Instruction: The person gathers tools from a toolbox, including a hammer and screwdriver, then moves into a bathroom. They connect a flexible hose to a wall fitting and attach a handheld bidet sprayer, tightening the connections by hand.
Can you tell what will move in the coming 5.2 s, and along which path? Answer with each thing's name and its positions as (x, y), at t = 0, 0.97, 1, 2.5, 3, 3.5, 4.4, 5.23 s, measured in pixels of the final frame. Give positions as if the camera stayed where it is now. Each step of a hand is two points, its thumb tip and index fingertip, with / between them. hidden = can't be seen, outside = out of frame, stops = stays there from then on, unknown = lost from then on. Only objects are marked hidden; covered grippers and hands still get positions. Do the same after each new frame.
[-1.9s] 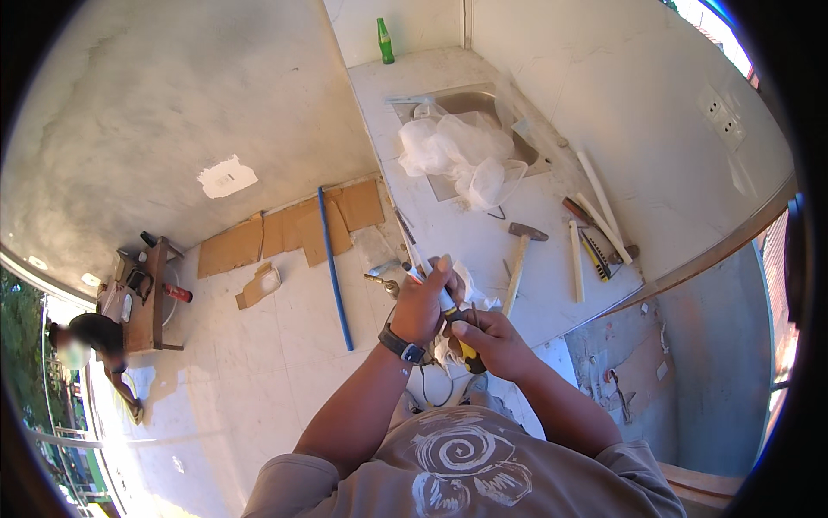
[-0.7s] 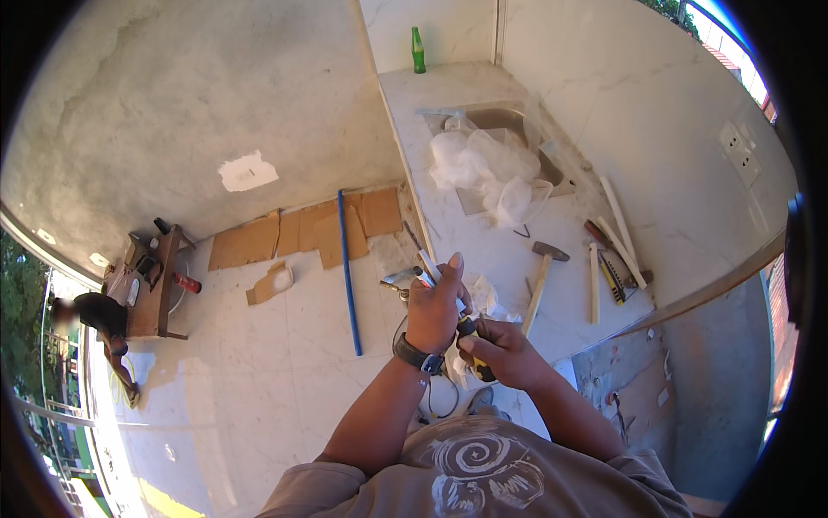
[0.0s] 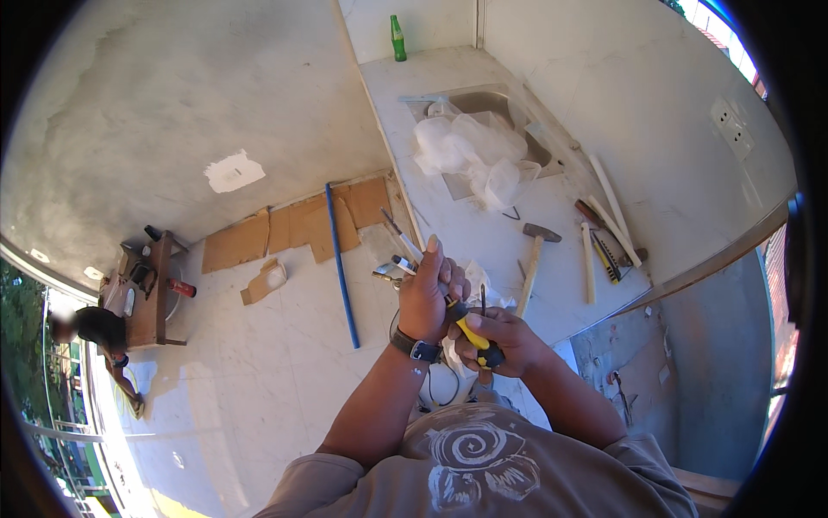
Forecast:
yellow and black screwdriver: (454, 310) (450, 344) (451, 360) (452, 325) (450, 325) (435, 323) (361, 407) (247, 517)
white marker with black cap: (406, 268) (321, 233) (292, 225) (359, 278) (409, 312) (417, 309) (344, 405) (242, 517)
thin dark drill bit: (483, 299) hidden hidden hidden hidden (499, 309) (422, 348) (277, 400)
left hand: (428, 243)/(441, 277) (343, 203)/(356, 231) (305, 191)/(321, 216) (389, 270)/(401, 270) (428, 303)/(448, 307) (433, 300)/(439, 312) (352, 395)/(363, 392) (239, 511)/(248, 511)
right hand: (473, 314)/(455, 337) (461, 368)/(477, 365) (463, 383)/(479, 381) (466, 353)/(472, 344) (458, 342)/(459, 346) (497, 329)/(491, 327) (428, 370)/(423, 368) (286, 406)/(287, 402)

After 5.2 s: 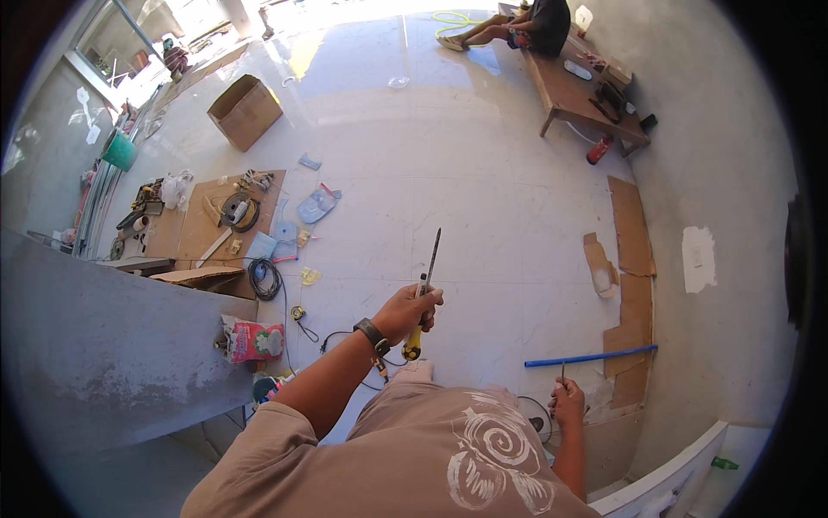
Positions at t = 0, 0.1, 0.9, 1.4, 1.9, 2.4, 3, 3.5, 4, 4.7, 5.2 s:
yellow and black screwdriver: (422, 300) (400, 279) (347, 291) (248, 189) (252, 165) (188, 158) (194, 164) (171, 157) (195, 129) (236, 72) (250, 109)
white marker with black cap: (420, 289) (399, 278) hidden hidden hidden hidden hidden hidden hidden (236, 66) (272, 70)
thin dark drill bit: (563, 374) (561, 374) (480, 123) (378, 88) (307, 75) (227, 101) (183, 144) hidden hidden hidden hidden
left hand: (437, 294)/(436, 306) (415, 283)/(410, 297) (358, 290)/(359, 303) (255, 182)/(260, 191) (260, 156)/(265, 161) (190, 153)/(195, 154) (197, 154)/(200, 157) (174, 147)/(177, 148) (195, 122)/(199, 124) (235, 69)/(234, 76) (280, 67)/(274, 81)
right hand: (557, 389)/(556, 382) (555, 391)/(554, 383) (486, 135)/(483, 134) (401, 99)/(403, 102) (311, 72)/(313, 74) (232, 97)/(234, 97) (186, 143)/(187, 141) (145, 166)/(148, 165) (188, 155)/(191, 157) (223, 74)/(234, 84) (240, 106)/(242, 112)

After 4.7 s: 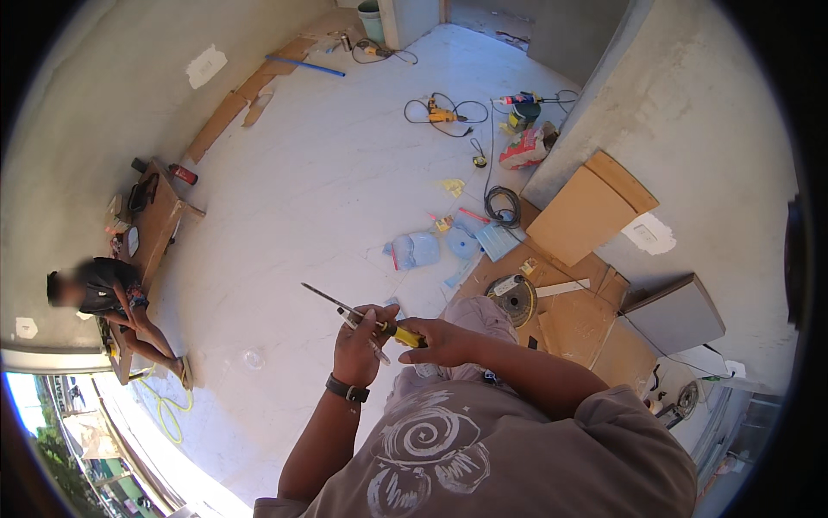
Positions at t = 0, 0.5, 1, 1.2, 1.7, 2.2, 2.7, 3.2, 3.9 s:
yellow and black screwdriver: (374, 324) (377, 160) (339, 64) (321, 48) outside outside outside outside outside
white marker with black cap: (362, 332) (308, 191) (326, 94) (318, 65) (328, 13) outside outside outside outside
left hand: (368, 313)/(380, 308) (296, 167)/(321, 171) (325, 90)/(333, 101) (322, 61)/(328, 65) (323, 15)/(327, 23) outside outside outside outside
right hand: (404, 361)/(399, 331) (387, 171)/(393, 179) (334, 74)/(338, 80) (320, 53)/(325, 59) (340, 4)/(342, 9) outside outside outside outside

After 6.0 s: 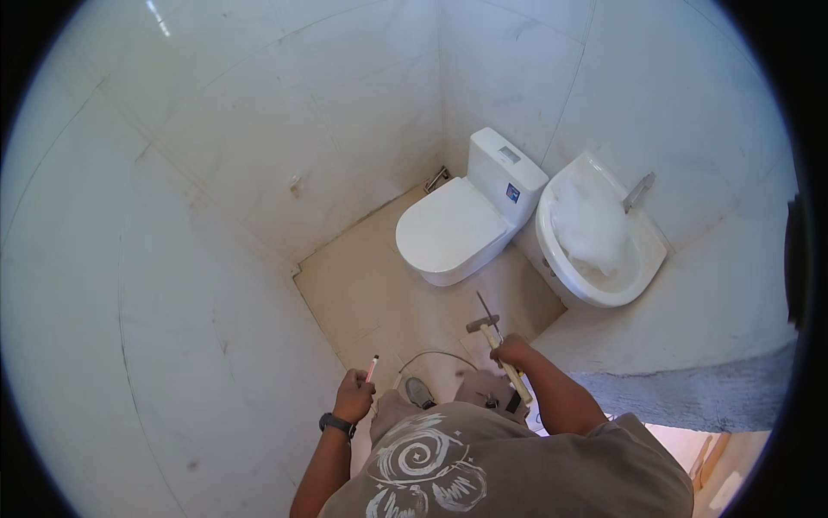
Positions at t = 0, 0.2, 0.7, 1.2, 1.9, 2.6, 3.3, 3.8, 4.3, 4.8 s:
yellow and black screwdriver: (497, 330) (489, 280) (460, 220) (455, 228) stops
white marker with black cap: (371, 370) (370, 305) (423, 230) (439, 220) stops
wooden-handled hammer: (497, 350) (488, 302) (459, 225) stops
left hand: (373, 391)/(369, 386) (368, 319)/(363, 321) (419, 247)/(414, 250) (436, 236)/(431, 234) (363, 199)/(368, 202) (340, 198)/(340, 201) (414, 184)/(416, 187) (447, 173)/(450, 173) (453, 183)/(455, 185) (446, 201)/(448, 200)
right hand: (492, 362)/(503, 361) (477, 301)/(489, 303) (454, 233)/(460, 233) (452, 235)/(457, 236) (398, 242)/(407, 247) (344, 257)/(347, 262) (421, 240)/(425, 243) (456, 222)/(473, 222) stops

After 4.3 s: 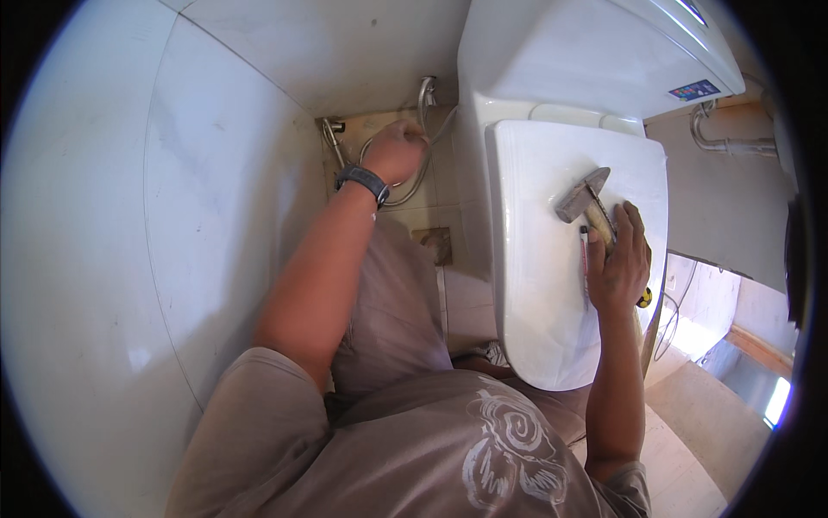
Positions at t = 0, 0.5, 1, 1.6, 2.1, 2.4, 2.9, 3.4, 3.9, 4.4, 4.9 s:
chrome and black sprayer holder: (336, 126) (336, 126) (336, 126) (336, 126) (328, 125) (324, 125) (358, 117) (395, 75) (479, 11) (512, 214) (499, 186)
left hand: (424, 140)/(418, 136) (429, 175)/(419, 166) (414, 156)/(405, 149) (355, 146)/(358, 142) (342, 138)/(338, 128) (336, 137)/(330, 126) (359, 117)/(349, 106) (401, 96)/(397, 58) (506, 79)/(484, 20) (373, 118)/(365, 95) (350, 180)/(350, 175)
right hand: (598, 232)/(622, 208) (598, 232)/(621, 209) (599, 232)/(622, 211) (600, 237)/(624, 213) (598, 235)/(626, 214) (597, 234)/(625, 213) (593, 241)/(622, 214) (587, 234)/(615, 214) (593, 234)/(630, 202) (504, 211)/(521, 178) (497, 215)/(515, 182)

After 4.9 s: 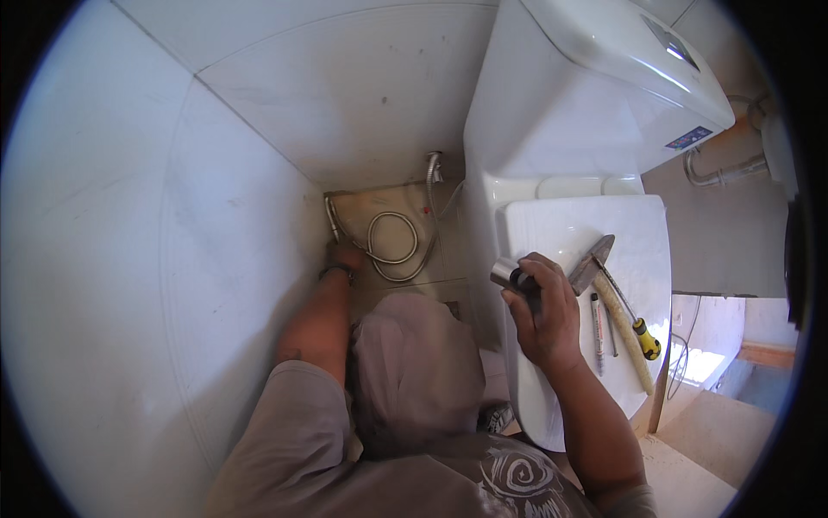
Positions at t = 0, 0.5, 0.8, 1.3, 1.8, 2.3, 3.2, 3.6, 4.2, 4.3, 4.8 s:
chrome and black sprayer holder: (514, 276) (529, 288) (539, 298) (540, 304) (625, 264) (617, 390) (693, 370) (667, 349) (679, 379) (680, 389) (658, 330)
steel bidet sprayer with hose: (334, 227) (337, 238) (324, 244) (148, 89) hidden (681, 132) (698, 168) (700, 181) (699, 208) (713, 233) (680, 188)
left hand: (358, 254)/(357, 249) (349, 246)/(340, 237) (321, 226)/(320, 215) (123, 78)/(135, 7) unknown
right hand: (509, 295)/(525, 263) (507, 293)/(524, 263) (507, 291)/(522, 259) (507, 288)/(523, 258) (546, 246)/(558, 178) (584, 282)/(541, 196) (669, 248)/(615, 182) (687, 256)/(602, 193) (722, 298)/(657, 178) (723, 305)/(676, 194) (659, 272)/(641, 192)

